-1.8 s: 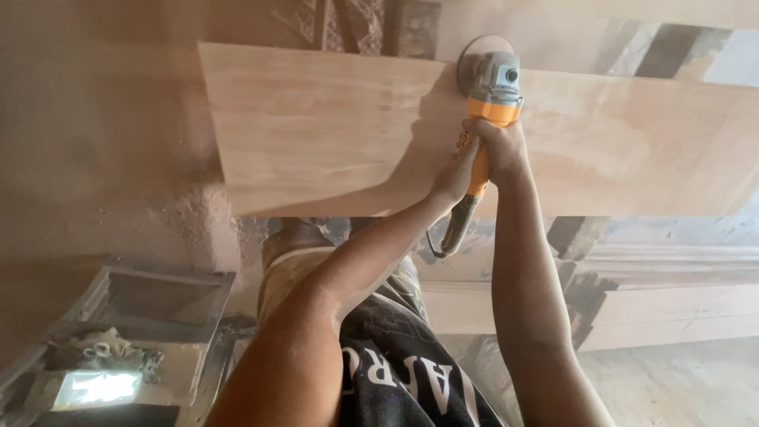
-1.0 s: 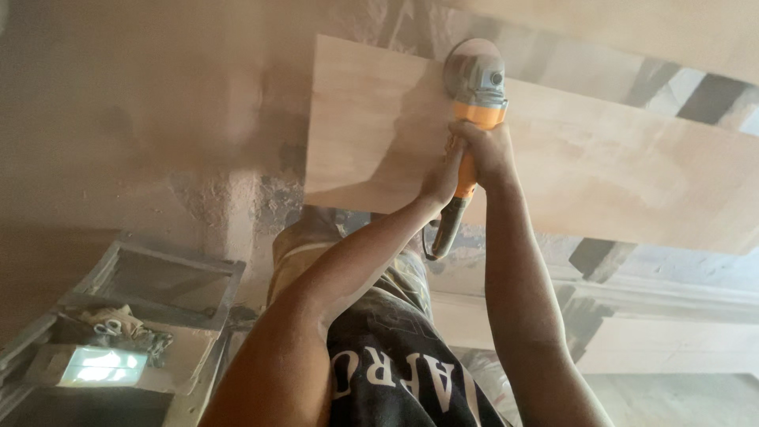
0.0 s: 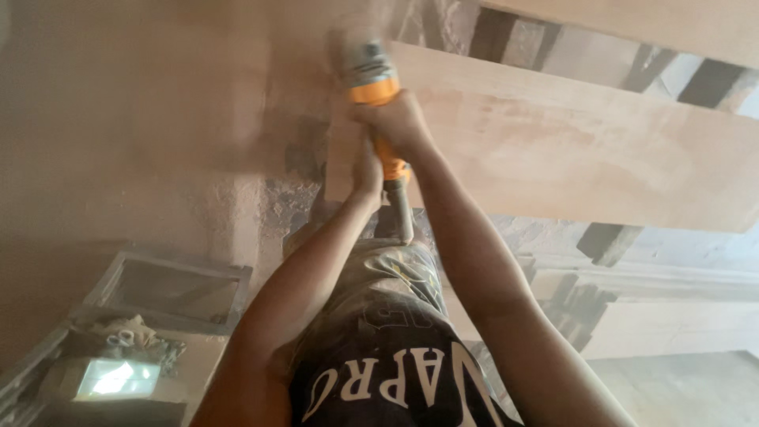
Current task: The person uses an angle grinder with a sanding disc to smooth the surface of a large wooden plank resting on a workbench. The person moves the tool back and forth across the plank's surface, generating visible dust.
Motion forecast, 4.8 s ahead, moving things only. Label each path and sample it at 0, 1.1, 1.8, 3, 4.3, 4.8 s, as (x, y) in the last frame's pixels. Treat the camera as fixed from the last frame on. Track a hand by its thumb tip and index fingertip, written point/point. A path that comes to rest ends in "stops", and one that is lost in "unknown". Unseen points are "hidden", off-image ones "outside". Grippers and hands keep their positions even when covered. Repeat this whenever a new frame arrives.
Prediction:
orange and grey angle grinder: (375, 94) (608, 167) (571, 143) (424, 124) (495, 145) (573, 157)
left hand: (363, 127)/(386, 132) (585, 185)/(572, 190) (548, 165)/(540, 176) (409, 149)/(431, 160) (473, 170)/(475, 164) (546, 174)/(540, 172)
right hand: (355, 116)/(365, 110) (611, 174)/(608, 164) (566, 151)/(567, 141) (402, 140)/(408, 138) (496, 162)/(498, 157) (582, 168)/(576, 163)

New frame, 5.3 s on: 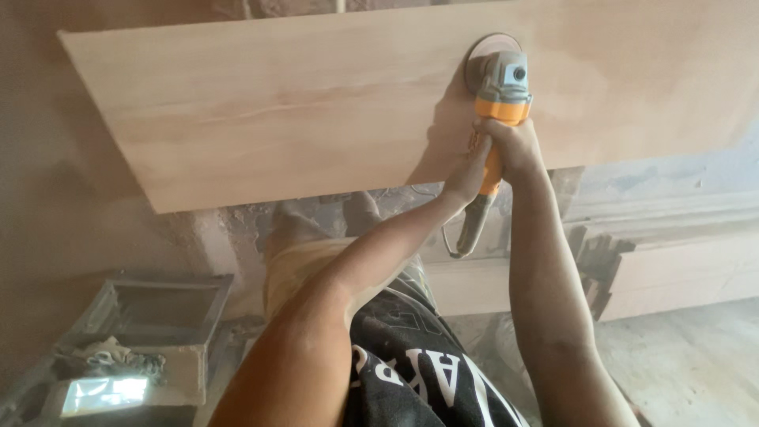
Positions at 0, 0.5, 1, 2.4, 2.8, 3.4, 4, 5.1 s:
orange and grey angle grinder: (500, 111) (404, 116) (301, 129) (231, 155) (354, 140) (460, 118) (350, 123) (413, 147)
left hand: (487, 139)/(489, 147) (394, 142)/(418, 156) (304, 157)/(336, 166) (242, 184)/(266, 168) (345, 163)/(361, 150) (443, 140)/(453, 135) (345, 149)/(371, 149) (399, 171)/(413, 168)
right hand: (482, 124)/(482, 112) (373, 133)/(377, 121) (263, 152)/(272, 138) (200, 188)/(222, 172) (333, 159)/(343, 148) (436, 134)/(438, 121) (316, 145)/(324, 138) (398, 173)/(407, 164)

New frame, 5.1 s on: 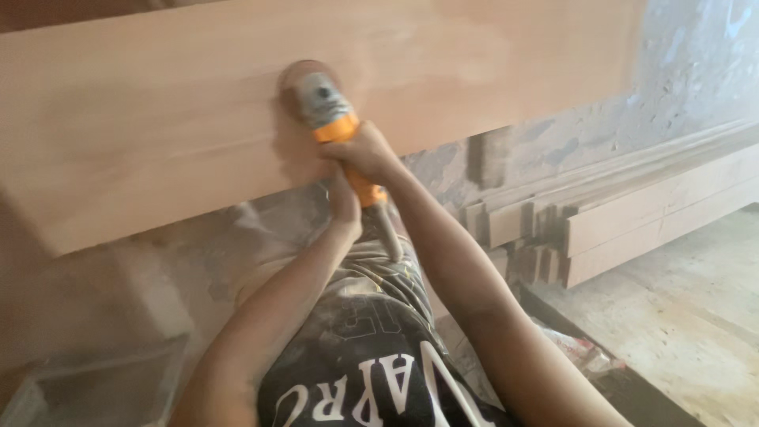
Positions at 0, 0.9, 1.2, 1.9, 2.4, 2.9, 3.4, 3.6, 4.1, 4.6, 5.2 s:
orange and grey angle grinder: (338, 130) (549, 108) (521, 109) (451, 117) (396, 127) (344, 147) (431, 127) (490, 113) (565, 84) (501, 94) (422, 113)
left hand: (331, 160)/(347, 159) (537, 131)/(534, 148) (513, 130)/(504, 129) (443, 141)/(463, 158) (388, 156)/(411, 166) (340, 179)/(346, 171) (426, 154)/(424, 147) (477, 135)/(491, 143) (555, 108)/(542, 122) (490, 118)/(494, 139) (413, 145)/(429, 150)
right hand: (324, 152)/(333, 145) (545, 120)/(541, 117) (513, 121)/(508, 115) (438, 135)/(437, 128) (386, 148)/(386, 142) (342, 177)/(349, 164) (433, 148)/(435, 140) (488, 128)/(488, 124) (561, 92)/(554, 90) (495, 108)/(491, 99) (412, 133)/(413, 127)

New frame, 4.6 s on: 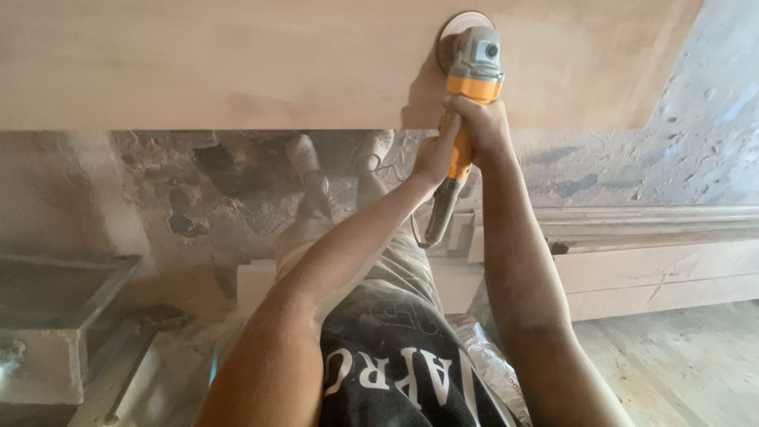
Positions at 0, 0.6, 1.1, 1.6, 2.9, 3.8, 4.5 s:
orange and grey angle grinder: (472, 91) (374, 89) (421, 119) (606, 145) (545, 151) (346, 135) (579, 151)
left hand: (456, 117)/(465, 144) (359, 123)/(385, 136) (396, 148)/(408, 141) (583, 164)/(585, 184) (527, 169)/(537, 189) (341, 166)/(355, 152) (553, 169)/(557, 192)
right hand: (452, 103)/(454, 93) (348, 107)/(357, 101) (414, 144)/(423, 137) (603, 161)/(599, 157) (535, 169)/(532, 163) (335, 168)/(347, 154) (574, 168)/(572, 161)

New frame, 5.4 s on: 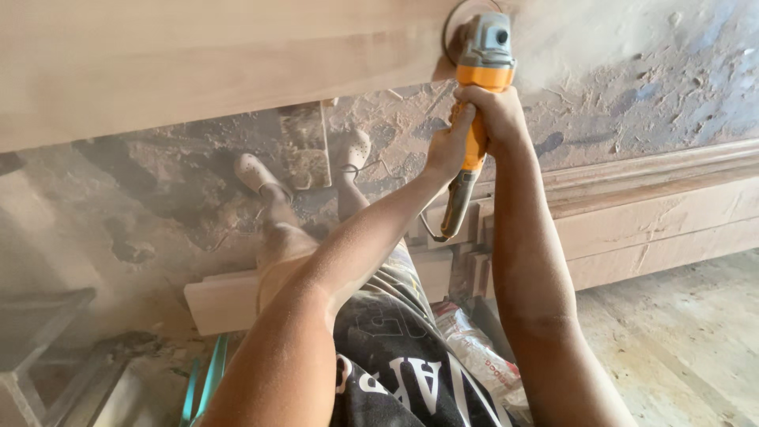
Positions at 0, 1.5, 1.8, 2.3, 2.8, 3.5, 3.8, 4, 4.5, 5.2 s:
orange and grey angle grinder: (484, 79) (276, 119) (356, 106) (496, 71) (474, 54) (378, 69) (335, 73) (301, 73) (399, 57) (509, 35)
left hand: (469, 108)/(480, 134) (270, 148)/(311, 143) (348, 137)/(378, 138) (481, 99)/(492, 131) (462, 84)/(474, 112) (368, 100)/(395, 133) (325, 104)/(359, 135) (288, 109)/(322, 115) (386, 95)/(409, 101) (488, 68)/(493, 95)
right hand: (462, 93)/(463, 85) (255, 148)/(270, 134) (333, 137)/(345, 125) (476, 85)/(476, 80) (453, 64)/(456, 59) (346, 83)/(353, 78) (302, 93)/(316, 85) (271, 99)/(287, 91) (382, 77)/(389, 72) (492, 42)/(494, 39)

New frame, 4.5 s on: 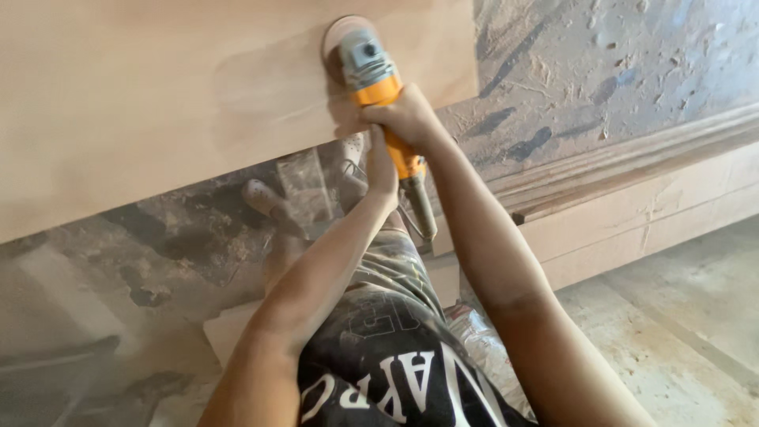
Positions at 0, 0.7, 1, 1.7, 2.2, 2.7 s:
orange and grey angle grinder: (378, 94) (477, 60) (466, 49) (441, 79) (465, 76) (474, 62)
left hand: (371, 127)/(395, 128) (463, 91)/(472, 112) (451, 80)/(461, 101) (418, 115)/(429, 119) (442, 106)/(443, 115) (458, 94)/(466, 113)
right hand: (365, 118)/(371, 111) (462, 72)/(463, 68) (446, 61)/(446, 58) (431, 93)/(436, 83) (466, 88)/(466, 83) (461, 73)/(462, 67)

